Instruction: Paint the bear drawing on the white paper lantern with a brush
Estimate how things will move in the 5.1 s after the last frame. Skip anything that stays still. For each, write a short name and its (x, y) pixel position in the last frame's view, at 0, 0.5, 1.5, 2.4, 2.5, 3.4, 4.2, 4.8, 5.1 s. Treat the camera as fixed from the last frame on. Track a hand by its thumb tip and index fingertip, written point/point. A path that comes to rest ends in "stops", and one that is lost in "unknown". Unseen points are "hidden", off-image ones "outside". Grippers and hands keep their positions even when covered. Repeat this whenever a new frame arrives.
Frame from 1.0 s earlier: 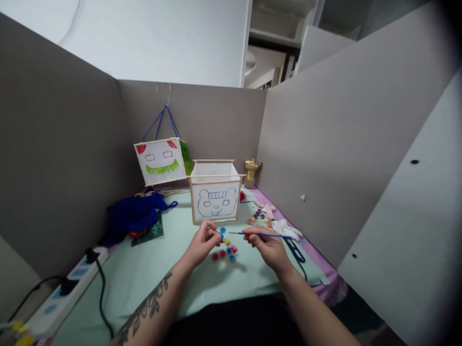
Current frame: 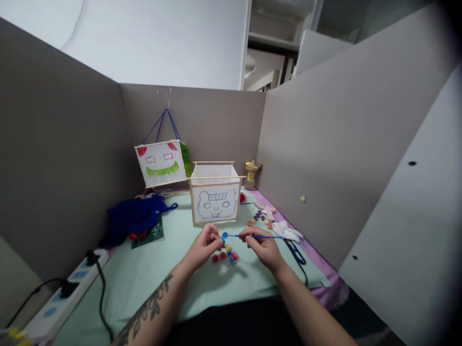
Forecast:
blue paintbrush: (257, 236) (258, 236) (260, 236) (265, 259) (264, 259) (255, 238) (253, 235) (263, 231) (264, 231)
strip of blue, yellow and red paint pots: (228, 248) (228, 249) (229, 249) (228, 240) (228, 240) (232, 243) (229, 239) (220, 233) (220, 235)
left hand: (225, 239)/(217, 236) (225, 239)/(218, 236) (226, 241)/(219, 237) (217, 248)/(215, 243) (217, 248)/(216, 243) (220, 251)/(223, 254) (218, 247)/(220, 244) (213, 237)/(213, 234) (203, 234)/(202, 230)
right hand: (246, 237)/(241, 237) (247, 237)/(241, 238) (249, 235)/(245, 234) (251, 260)/(245, 258) (249, 260)/(243, 258) (248, 235)/(246, 243) (251, 228)/(249, 237) (264, 224)/(261, 231) (265, 224)/(262, 232)

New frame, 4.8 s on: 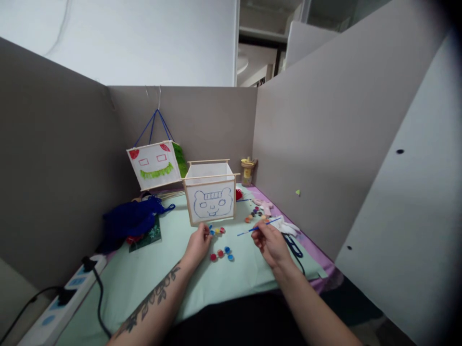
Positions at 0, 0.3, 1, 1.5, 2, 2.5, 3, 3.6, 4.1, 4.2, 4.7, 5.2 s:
blue paintbrush: (258, 228) (259, 228) (252, 204) (238, 208) (223, 211) (225, 201) (217, 190) (213, 188) (215, 193) (216, 196) (218, 198) (219, 187)
white paper lantern with bear drawing: (211, 195) (211, 195) (213, 194) (209, 184) (213, 186) (214, 189) stops
left hand: (211, 236)/(210, 233) (200, 233)/(199, 230) (195, 223)/(193, 226) (195, 216)/(194, 220) (201, 218)/(200, 222) (203, 221)/(202, 229) (202, 225)/(201, 234) stops
right hand: (258, 221)/(256, 227) (259, 221)/(257, 228) (250, 199)/(248, 203) (233, 207)/(230, 207) (218, 211)/(213, 210) (223, 203)/(217, 198) (215, 190)/(209, 187) (212, 190)/(207, 188) (213, 192)/(207, 190) (213, 193)/(208, 192) (216, 196)/(210, 195) (215, 186)/(211, 184)

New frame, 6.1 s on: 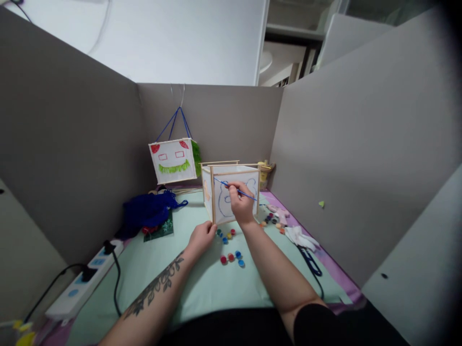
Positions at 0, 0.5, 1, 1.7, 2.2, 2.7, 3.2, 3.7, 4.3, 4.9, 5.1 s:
blue paintbrush: (235, 188) (237, 187) (235, 185) (238, 183) (243, 182) (239, 185) (242, 182) (249, 187) (232, 190) (231, 201) (235, 200)
right hand: (232, 187)/(227, 186) (236, 184)/(231, 183) (233, 182)/(228, 181) (237, 180)/(232, 181) (241, 179)/(238, 178) (238, 184)/(235, 183) (238, 180)/(235, 178) (245, 185)/(242, 184) (229, 190)/(225, 188) (228, 201)/(223, 199) (233, 199)/(228, 198)

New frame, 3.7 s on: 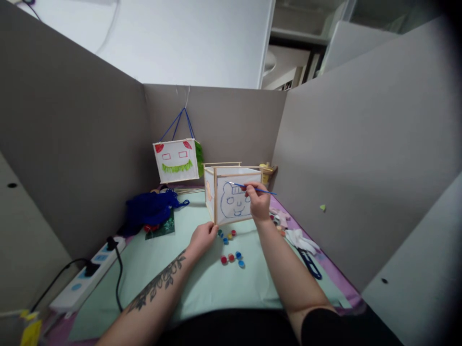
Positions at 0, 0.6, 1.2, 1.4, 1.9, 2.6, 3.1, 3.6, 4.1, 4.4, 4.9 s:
blue paintbrush: (251, 188) (235, 190) (233, 201) (238, 201) (247, 204) (254, 243) (242, 234) (239, 233) (239, 232) (239, 230) (258, 214)
right hand: (248, 186)/(245, 185) (232, 191)/(228, 188) (230, 201)/(226, 199) (235, 200)/(231, 198) (243, 201)/(238, 202) (247, 242)/(247, 250) (237, 234)/(234, 236) (235, 233)/(232, 237) (234, 232)/(231, 237) (235, 232)/(232, 236) (252, 213)/(248, 213)

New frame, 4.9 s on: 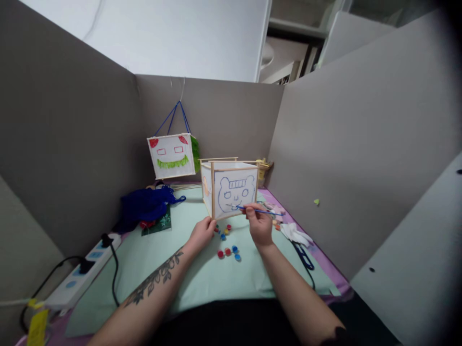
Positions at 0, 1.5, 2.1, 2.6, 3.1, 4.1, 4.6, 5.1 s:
blue paintbrush: (253, 210) (245, 180) (252, 183) (235, 223) (231, 224) (232, 219) (244, 218) (235, 221)
right hand: (247, 209)/(244, 208) (241, 177)/(236, 177) (247, 179)/(243, 179) (231, 225)/(230, 231) (226, 227)/(225, 231) (225, 224)/(225, 231) (239, 216)/(235, 220) (230, 222)/(225, 218)

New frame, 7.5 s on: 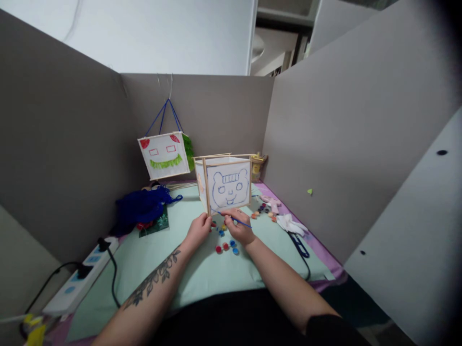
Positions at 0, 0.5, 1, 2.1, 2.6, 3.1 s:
blue paintbrush: (231, 217) (231, 218) (233, 208) (233, 208) (240, 206) (232, 208)
right hand: (227, 217)/(221, 216) (226, 217)/(220, 218) (229, 207)/(227, 210) (230, 205)/(228, 212) (236, 201)/(233, 210) (230, 202)/(228, 211)

